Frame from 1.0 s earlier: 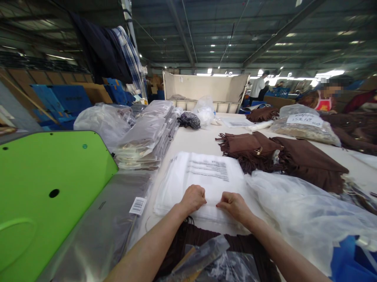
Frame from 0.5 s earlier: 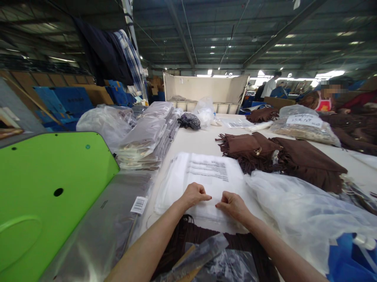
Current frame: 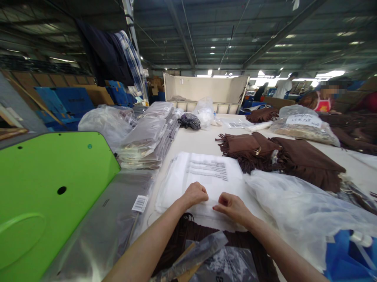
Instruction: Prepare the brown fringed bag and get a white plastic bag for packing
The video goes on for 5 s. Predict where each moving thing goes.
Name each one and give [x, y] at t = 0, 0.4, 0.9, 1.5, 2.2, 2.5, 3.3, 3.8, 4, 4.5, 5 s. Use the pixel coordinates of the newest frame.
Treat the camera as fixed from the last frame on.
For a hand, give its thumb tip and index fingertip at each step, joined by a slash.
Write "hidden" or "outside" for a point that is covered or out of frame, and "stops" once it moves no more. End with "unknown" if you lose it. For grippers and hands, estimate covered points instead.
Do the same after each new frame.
left hand: [211, 198]/[206, 200] [209, 201]/[205, 202] [209, 201]/[204, 203] [187, 192]/[185, 190] [170, 191]/[172, 193] [158, 192]/[163, 193] [169, 200]/[171, 204] [175, 200]/[176, 207] [167, 200]/[164, 208] [156, 197]/[155, 203] [170, 192]/[167, 196]
right hand: [215, 206]/[220, 207] [212, 201]/[211, 207] [214, 202]/[212, 207] [223, 199]/[221, 203] [232, 205]/[231, 207] [248, 204]/[241, 208] [187, 197]/[184, 197] [188, 201]/[184, 196] [217, 195]/[220, 195] [250, 202]/[254, 202] unknown

